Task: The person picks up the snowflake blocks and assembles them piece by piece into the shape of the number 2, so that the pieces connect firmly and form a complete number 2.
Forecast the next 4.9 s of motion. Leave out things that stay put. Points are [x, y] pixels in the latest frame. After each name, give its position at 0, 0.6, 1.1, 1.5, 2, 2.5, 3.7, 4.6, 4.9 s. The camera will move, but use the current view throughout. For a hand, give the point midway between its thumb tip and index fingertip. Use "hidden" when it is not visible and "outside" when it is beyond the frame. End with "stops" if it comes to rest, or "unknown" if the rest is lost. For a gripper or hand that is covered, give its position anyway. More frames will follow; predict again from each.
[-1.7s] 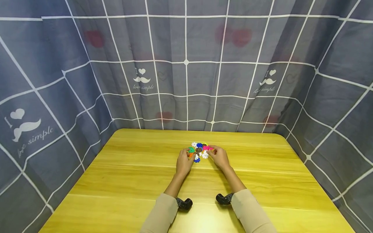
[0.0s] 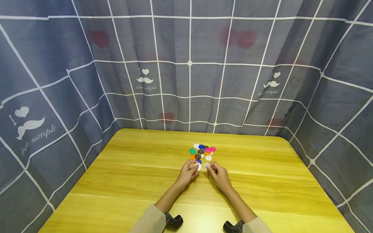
white snowflake block: [207, 166] [205, 168] [204, 169] [203, 169] [199, 163] [197, 164] [199, 166] stops
blue snowflake block: [199, 162] [199, 162] [199, 162] [199, 162] [197, 161] [203, 166] stops
right hand: [206, 169] [205, 172] [203, 173] [201, 174] [198, 165] [200, 167] [205, 166] stops

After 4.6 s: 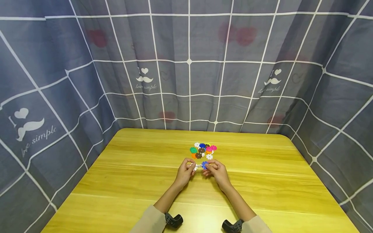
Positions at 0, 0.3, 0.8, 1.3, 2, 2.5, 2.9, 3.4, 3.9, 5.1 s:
white snowflake block: [195, 168] [196, 169] [195, 171] [192, 173] [191, 174] [190, 175] [190, 174] stops
white snowflake block: [199, 166] [199, 166] [198, 167] [194, 170] [193, 170] [192, 171] [192, 171] [191, 171] [189, 168] [188, 169]
blue snowflake block: [205, 166] [204, 166] [203, 165] [198, 166] [197, 167] [196, 165] [195, 165] [195, 167] [192, 164] [192, 165]
white snowflake block: [209, 157] [209, 157] [209, 157] [209, 156] [207, 163] [204, 165] [202, 165] [200, 167] [197, 162] [197, 164]
brown snowflake block: [199, 155] [199, 155] [199, 155] [199, 155] [199, 155] [199, 155] [199, 155] [199, 155] [199, 155] [206, 165]
right hand: [205, 165] [204, 167] [203, 166] [206, 161] [207, 164] [203, 165] [202, 167] [200, 170] [200, 158] [206, 164]

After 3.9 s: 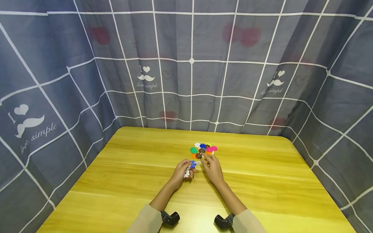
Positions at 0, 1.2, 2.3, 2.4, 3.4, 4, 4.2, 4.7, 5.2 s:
white snowflake block: [186, 174] [187, 175] [189, 176] [189, 177] [184, 179] [183, 178] [183, 179] [182, 179] [182, 183]
white snowflake block: [189, 169] [189, 170] hidden hidden [185, 174] [184, 174] [184, 174] [183, 174] [183, 177]
blue snowflake block: [193, 165] [192, 165] [195, 166] [194, 167] [188, 168] [188, 168] [188, 169] [187, 169] [186, 172]
white snowflake block: [198, 162] [197, 165] [200, 167] [199, 167] [193, 166] [193, 164] [194, 166] [191, 165] [189, 167]
brown snowflake block: [199, 156] [206, 166] [204, 166] [204, 167] [199, 165] [198, 163] [199, 164] [196, 163] [194, 164]
pink snowflake block: [210, 150] [210, 150] [210, 150] [210, 150] [210, 150] [208, 157] [208, 158] [212, 159] [201, 165]
right hand: [201, 159] [206, 165] [204, 168] [204, 168] [208, 158] [207, 158] [207, 158] [209, 160] [202, 166]

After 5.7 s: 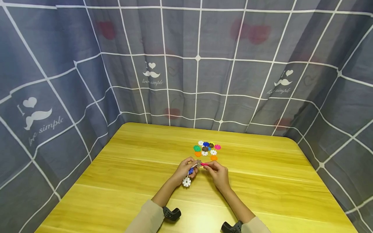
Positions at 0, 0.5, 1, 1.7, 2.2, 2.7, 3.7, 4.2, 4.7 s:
orange snowflake block: [214, 158] [214, 158] [214, 158] [211, 164] [210, 163] [209, 164] [209, 166] stops
right hand: [204, 167] [204, 168] [211, 161] [208, 165] [209, 162] [209, 163] [206, 166] stops

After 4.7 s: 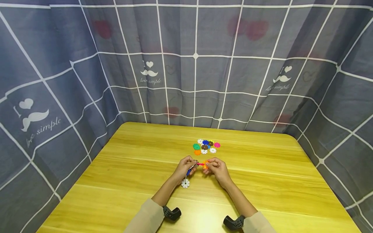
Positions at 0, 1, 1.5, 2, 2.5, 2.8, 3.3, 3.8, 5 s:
white snowflake block: [185, 183] [197, 193] [194, 192] stops
white snowflake block: [186, 177] [194, 187] [191, 187] stops
blue snowflake block: [189, 172] [191, 181] [188, 181] [187, 180] stops
white snowflake block: [192, 167] [192, 175] [188, 174] [188, 174] [187, 173] [186, 173] stops
brown snowflake block: [195, 164] [195, 170] [191, 170] [190, 169] [190, 169] [190, 169] [190, 169] [188, 169] [186, 169]
pink snowflake block: [200, 164] [199, 166] [194, 165] [193, 165] [193, 164] [193, 164] [194, 165] [192, 165] [188, 163]
orange snowflake block: [205, 165] [203, 164] [199, 162] [198, 162] [198, 161] [197, 161] [198, 163] [196, 163] [192, 161]
white snowflake block: [213, 151] [213, 151] [211, 154] [210, 159] [204, 162] [204, 162] [203, 163] [201, 162] [197, 159]
white snowflake block: [204, 151] [204, 151] [204, 151] [204, 151] [204, 151] [204, 151] [204, 151] [204, 151] [206, 162]
right hand: [205, 165] [203, 161] [211, 155] [208, 159] [204, 164] [204, 164] [203, 166] [201, 167] [205, 162]

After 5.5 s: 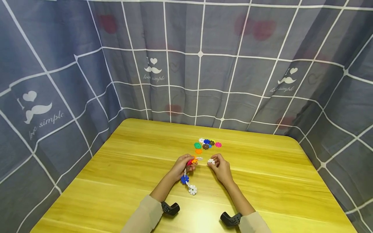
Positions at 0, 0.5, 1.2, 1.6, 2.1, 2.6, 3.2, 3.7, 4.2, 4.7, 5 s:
white snowflake block: [192, 190] [193, 189] [194, 189] [194, 190] [194, 189] [192, 191] [196, 192] [198, 196] stops
white snowflake block: [188, 185] [189, 184] [190, 185] [190, 186] [189, 185] [188, 186] [190, 189] [192, 192] stops
blue snowflake block: [185, 180] [185, 179] [186, 181] [185, 180] [185, 180] [184, 181] [186, 184] [187, 188] stops
white snowflake block: [185, 173] [185, 173] [186, 174] [185, 174] [185, 173] [184, 175] [185, 177] [185, 181] stops
brown snowflake block: [188, 168] [187, 168] [188, 169] [188, 168] [188, 168] [187, 169] [186, 171] [184, 175] stops
pink snowflake block: [190, 162] [189, 162] [190, 163] [191, 164] [191, 164] [191, 165] [188, 166] [187, 169] stops
orange snowflake block: [194, 161] [193, 160] [194, 161] [195, 163] [195, 163] [195, 164] [192, 162] [190, 165] [190, 166] stops
white snowflake block: [211, 162] [209, 160] [206, 162] [205, 163] [205, 163] [203, 163] [201, 158] [199, 159] [200, 160] [200, 162] [201, 163]
orange snowflake block: [198, 151] [198, 151] [198, 151] [198, 151] [198, 151] [198, 151] [201, 157] [204, 163] [208, 160] stops
right hand: [209, 162] [210, 160] [206, 161] [206, 162] [204, 163] [204, 161] [201, 159] [201, 163] [207, 162] stops

